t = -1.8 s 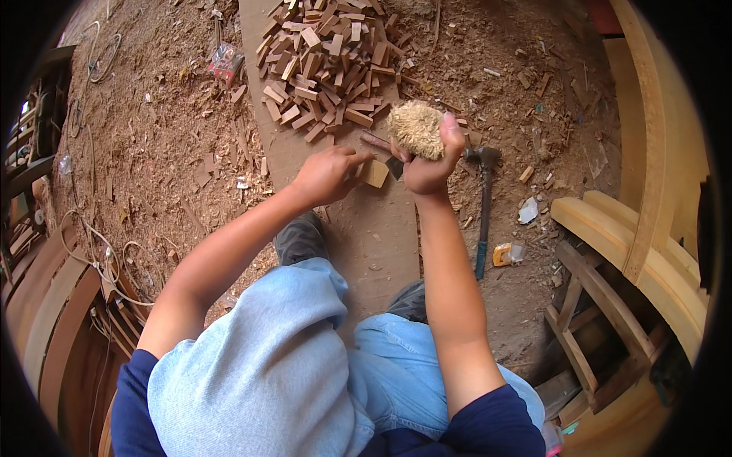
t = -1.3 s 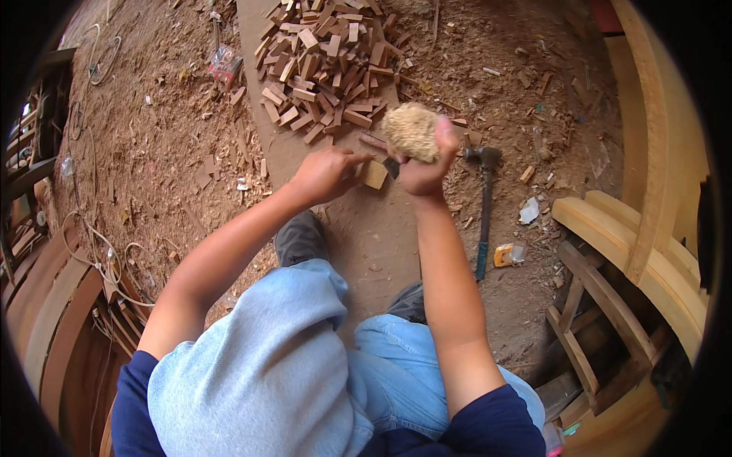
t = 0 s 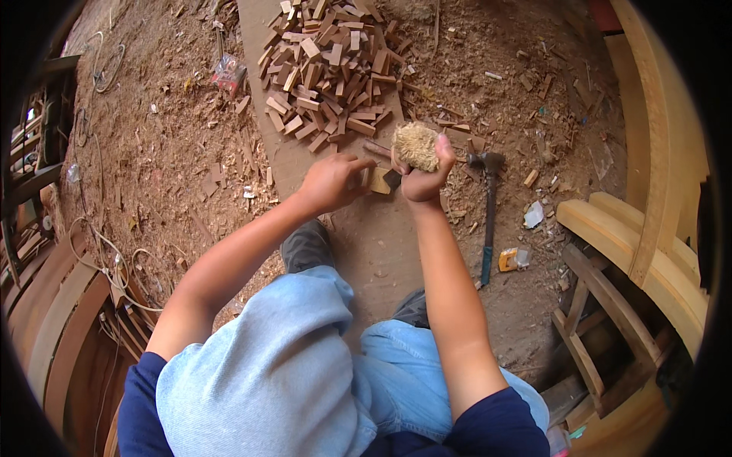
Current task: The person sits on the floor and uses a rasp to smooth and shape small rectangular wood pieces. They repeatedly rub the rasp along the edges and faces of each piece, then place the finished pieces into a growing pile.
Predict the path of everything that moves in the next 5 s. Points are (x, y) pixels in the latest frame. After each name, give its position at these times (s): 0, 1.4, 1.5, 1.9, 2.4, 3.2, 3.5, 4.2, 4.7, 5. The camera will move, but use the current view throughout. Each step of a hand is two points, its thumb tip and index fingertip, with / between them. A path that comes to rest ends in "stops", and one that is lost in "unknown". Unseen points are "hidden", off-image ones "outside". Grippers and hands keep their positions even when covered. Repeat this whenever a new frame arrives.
chisel with frayed wooden handle: (409, 157) (395, 149) (409, 146) (388, 161) (433, 141) (406, 148) (410, 152) (427, 145) (422, 150) (447, 146)
right hand: (444, 137)/(405, 134) (426, 131)/(389, 131) (446, 118)/(404, 124) (408, 144)/(385, 131) (479, 120)/(426, 120) (442, 110)/(397, 128) (431, 127)/(400, 125) (473, 123)/(420, 127) (456, 125)/(416, 130) (490, 118)/(441, 124)

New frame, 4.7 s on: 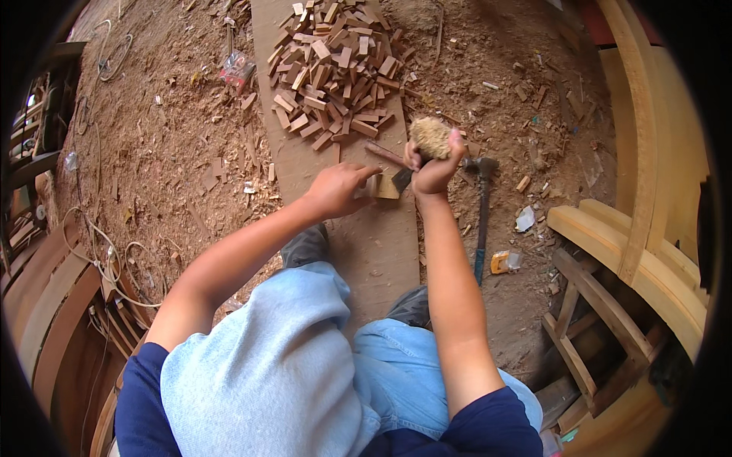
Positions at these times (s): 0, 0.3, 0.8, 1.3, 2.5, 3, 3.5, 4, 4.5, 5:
chisel with frayed wooden handle: (422, 152) (447, 148) (398, 154) (419, 149) (446, 155) (407, 154) (420, 152) (403, 155) (433, 149) (427, 150)
left hand: (367, 201)/(378, 170) (363, 201)/(377, 164) (370, 195)/(381, 159) (376, 188)/(373, 141) (363, 191)/(373, 172) (362, 193)/(373, 173) (371, 178)/(371, 147) (368, 184)/(372, 161) (376, 188)/(384, 170) (364, 201)/(369, 183)
right hand: (456, 129)/(417, 133) (487, 123)/(441, 127) (423, 139)/(394, 138) (450, 134)/(418, 123) (493, 134)/(447, 143) (440, 130)/(405, 138) (453, 135)/(414, 132) (432, 133)/(400, 133) (473, 121)/(425, 126) (460, 121)/(423, 125)

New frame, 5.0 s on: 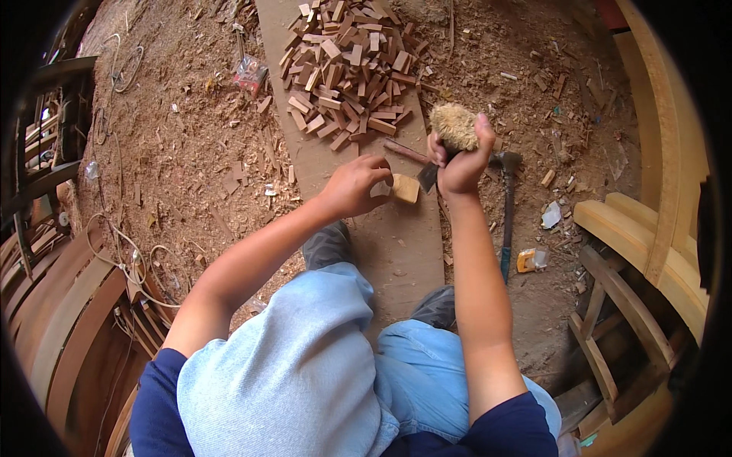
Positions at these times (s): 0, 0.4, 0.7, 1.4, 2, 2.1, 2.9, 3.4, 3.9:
chisel with frayed wooden handle: (446, 146) (466, 146) (481, 144) (476, 148) (472, 149) (475, 150) (489, 165) (487, 160) (430, 154)
pale wood block: (404, 189) (400, 195) (381, 182) (297, 131) (309, 143) (310, 144) (348, 155) (362, 150) (367, 154)
left hand: (386, 201)/(390, 182) (390, 204)/(401, 182) (377, 193)/(382, 168) (291, 141)/(294, 127) (309, 149)/(299, 129) (313, 150)/(304, 130) (341, 151)/(340, 154) (356, 163)/(349, 152) (359, 165)/(354, 152)
right hand: (478, 115)/(441, 120) (504, 110)/(479, 112) (512, 112)/(496, 114) (493, 111)/(483, 120) (484, 115)/(473, 124) (489, 116)/(476, 121) (493, 163)/(500, 172) (492, 171)/(499, 173) (443, 164)/(448, 166)

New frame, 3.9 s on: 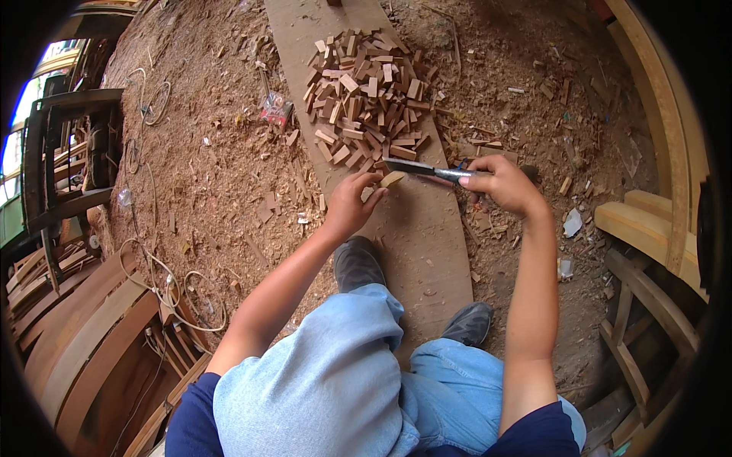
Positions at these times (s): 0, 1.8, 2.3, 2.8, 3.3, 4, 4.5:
chisel with frayed wooden handle: (448, 175) (452, 181) (453, 176) (447, 175) (463, 192) (461, 179) (460, 182)
right hand: (461, 182)/(466, 184) (465, 189)/(466, 188) (468, 186)/(471, 174) (459, 190)/(459, 179) (469, 202)/(469, 191) (478, 186)/(470, 177) (473, 191)/(469, 185)

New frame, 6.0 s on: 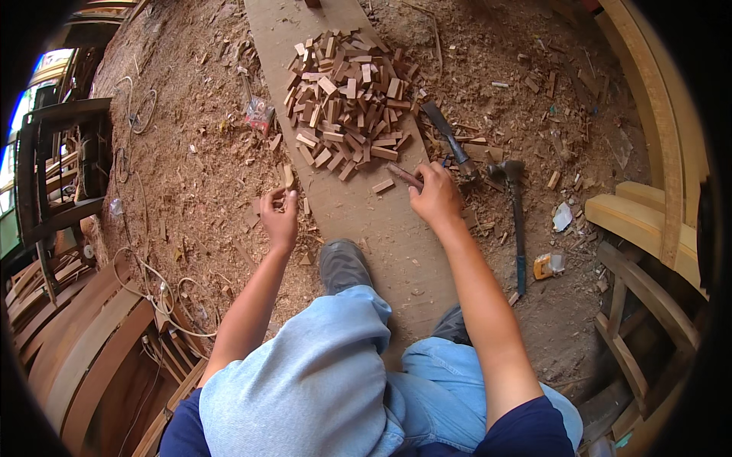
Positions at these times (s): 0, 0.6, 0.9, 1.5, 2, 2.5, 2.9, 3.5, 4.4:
rolled reddish-brown sandpaper: (405, 176) (417, 156) (409, 151) (389, 151) (385, 153) (392, 153) (393, 146) (399, 151) (380, 146)
small thin rectangular wood piece: (383, 185) (388, 183) (390, 178) (385, 165) (383, 165) (384, 164) (385, 164) (383, 160) (373, 166)
left hand: (293, 193)/(285, 192) (378, 194)/(382, 184) (390, 185)/(389, 181) (386, 170)/(388, 164) (385, 167)/(381, 157) (385, 168)/(384, 166) (384, 166)/(384, 162) (380, 158)/(383, 156) (366, 158)/(374, 153)
right hand: (413, 187)/(419, 179) (417, 172)/(423, 170) (408, 164)/(412, 160) (397, 167)/(399, 154) (396, 170)/(394, 158) (395, 166)/(400, 156) (395, 161)/(401, 151) (398, 160)/(391, 144) (400, 162)/(382, 146)

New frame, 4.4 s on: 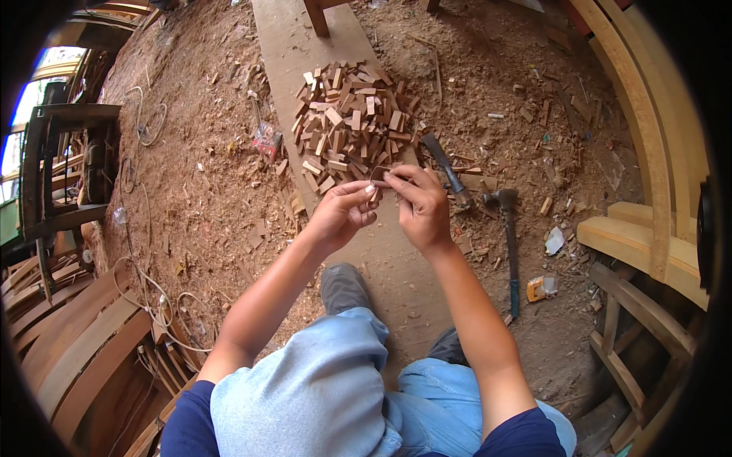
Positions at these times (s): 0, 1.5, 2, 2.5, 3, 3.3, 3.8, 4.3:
rolled reddish-brown sandpaper: (382, 177) (379, 179) (368, 192) (362, 195) (376, 181) (372, 185) (364, 195) (365, 196)
small thin rectangular wood piece: (374, 195) (370, 196) (375, 177) (372, 178) (368, 199) (367, 201) (377, 180) (377, 182)
right hand: (400, 192)/(384, 177) (398, 195)/(382, 177) (387, 206)/(370, 190) (387, 209)/(368, 194) (397, 198)/(382, 180) (394, 203)/(377, 186) (389, 205)/(373, 189) (390, 211)/(369, 196)

